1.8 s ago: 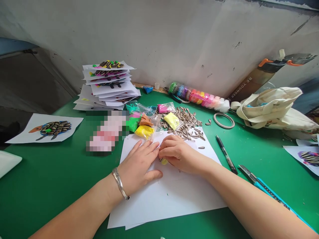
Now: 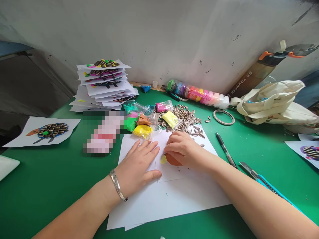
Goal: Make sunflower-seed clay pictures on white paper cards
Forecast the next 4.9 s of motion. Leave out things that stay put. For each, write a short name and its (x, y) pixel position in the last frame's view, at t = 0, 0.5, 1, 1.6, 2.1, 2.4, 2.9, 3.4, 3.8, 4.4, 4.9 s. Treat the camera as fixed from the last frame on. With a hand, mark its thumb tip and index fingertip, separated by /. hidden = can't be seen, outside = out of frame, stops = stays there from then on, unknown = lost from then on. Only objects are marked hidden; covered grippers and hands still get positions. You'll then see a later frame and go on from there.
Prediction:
striped sunflower seed: (164, 154) (166, 147) (185, 149) stops
white paper card with brown and yellow clay: (173, 160) (173, 160) (179, 157) stops
left hand: (159, 171)/(161, 149) (159, 171)/(162, 149) (167, 176)/(168, 154) (167, 173)/(168, 155) (166, 176)/(170, 154) (166, 175)/(168, 157) (163, 176)/(166, 163) (163, 176)/(168, 158) (171, 172)/(169, 164) (164, 174)/(165, 159) (162, 178)/(165, 158)
right hand: (170, 150)/(166, 156) (171, 142)/(167, 148) (191, 146)/(186, 149) stops

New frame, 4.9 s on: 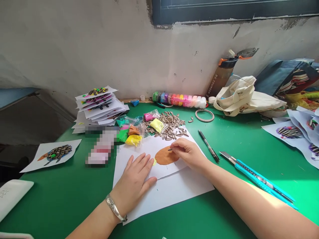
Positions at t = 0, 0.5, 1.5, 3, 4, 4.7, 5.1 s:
striped sunflower seed: (170, 149) (155, 166) (155, 166) (156, 163) (161, 155) stops
right hand: (174, 148)/(171, 150) (158, 162)/(155, 167) (160, 161)/(156, 165) (159, 159)/(157, 163) (164, 151)/(162, 154) stops

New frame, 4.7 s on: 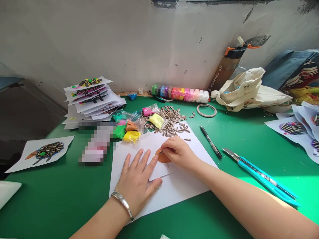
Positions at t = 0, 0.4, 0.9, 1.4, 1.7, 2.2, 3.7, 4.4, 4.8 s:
left hand: (158, 178)/(157, 155) (158, 178)/(157, 155) (158, 177)/(155, 154) (158, 179)/(156, 158) (156, 181)/(155, 160) (151, 180)/(155, 166) (158, 180)/(157, 159) stops

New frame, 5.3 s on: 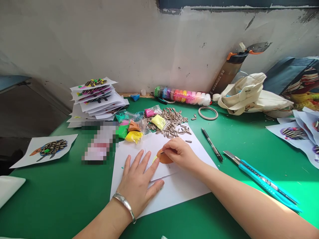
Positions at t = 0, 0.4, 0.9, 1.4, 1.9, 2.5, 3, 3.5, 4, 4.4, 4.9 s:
striped sunflower seed: (162, 153) (162, 153) (162, 152) (162, 152) (162, 152) (155, 163) (156, 161) (156, 160) (156, 159) (161, 149) (162, 149)
left hand: (159, 179)/(159, 160) (159, 179)/(160, 161) (159, 180)/(159, 159) (160, 181)/(161, 160) (160, 180)/(161, 159) (152, 174)/(154, 162) (152, 174)/(154, 164) (151, 174)/(154, 163) (152, 174)/(154, 162) (154, 176)/(157, 162) (155, 176)/(156, 159)
right hand: (166, 149)/(163, 152) (166, 149)/(163, 152) (166, 149)/(163, 152) (166, 149)/(163, 152) (166, 149)/(164, 152) (162, 158)/(157, 162) (158, 164)/(157, 167) (159, 161)/(157, 165) (161, 156)/(157, 159) (167, 145)/(164, 150) (166, 146)/(163, 149)

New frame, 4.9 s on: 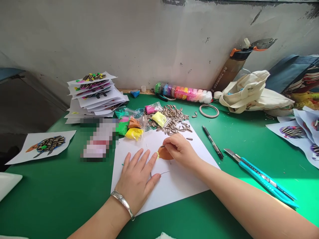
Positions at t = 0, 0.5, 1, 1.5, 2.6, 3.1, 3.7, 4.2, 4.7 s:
striped sunflower seed: (162, 146) (157, 158) hidden hidden (160, 150) (167, 143) (176, 144) (177, 143) (183, 138)
white paper card with brown and yellow clay: (165, 155) (165, 155) (165, 155) (165, 155) (165, 155) (167, 153) (170, 153) stops
right hand: (167, 143)/(164, 146) (162, 155)/(157, 158) (161, 156)/(156, 160) (162, 155)/(158, 159) (165, 146)/(162, 150) (173, 141)/(167, 142) (180, 143)/(176, 143) (181, 142)/(177, 142) (189, 138)/(183, 137)

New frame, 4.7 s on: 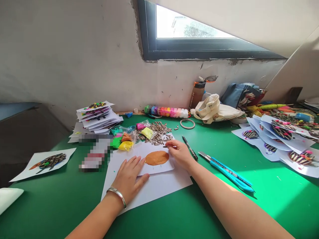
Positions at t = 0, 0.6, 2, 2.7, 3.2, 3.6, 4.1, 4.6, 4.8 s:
left hand: (145, 175)/(145, 160) (157, 163)/(154, 150) (155, 166)/(153, 152) (155, 166)/(153, 152) (156, 167)/(152, 152) (155, 166)/(152, 151) (155, 166)/(153, 152) (154, 165)/(152, 152) (148, 157)/(151, 151)
right hand: (169, 146)/(165, 145) (170, 146)/(165, 146) (174, 157)/(165, 153) (173, 157)/(164, 155) (173, 157)/(165, 155) (173, 156)/(164, 154) (167, 155)/(159, 153) (166, 156)/(157, 154) (168, 156)/(156, 154)

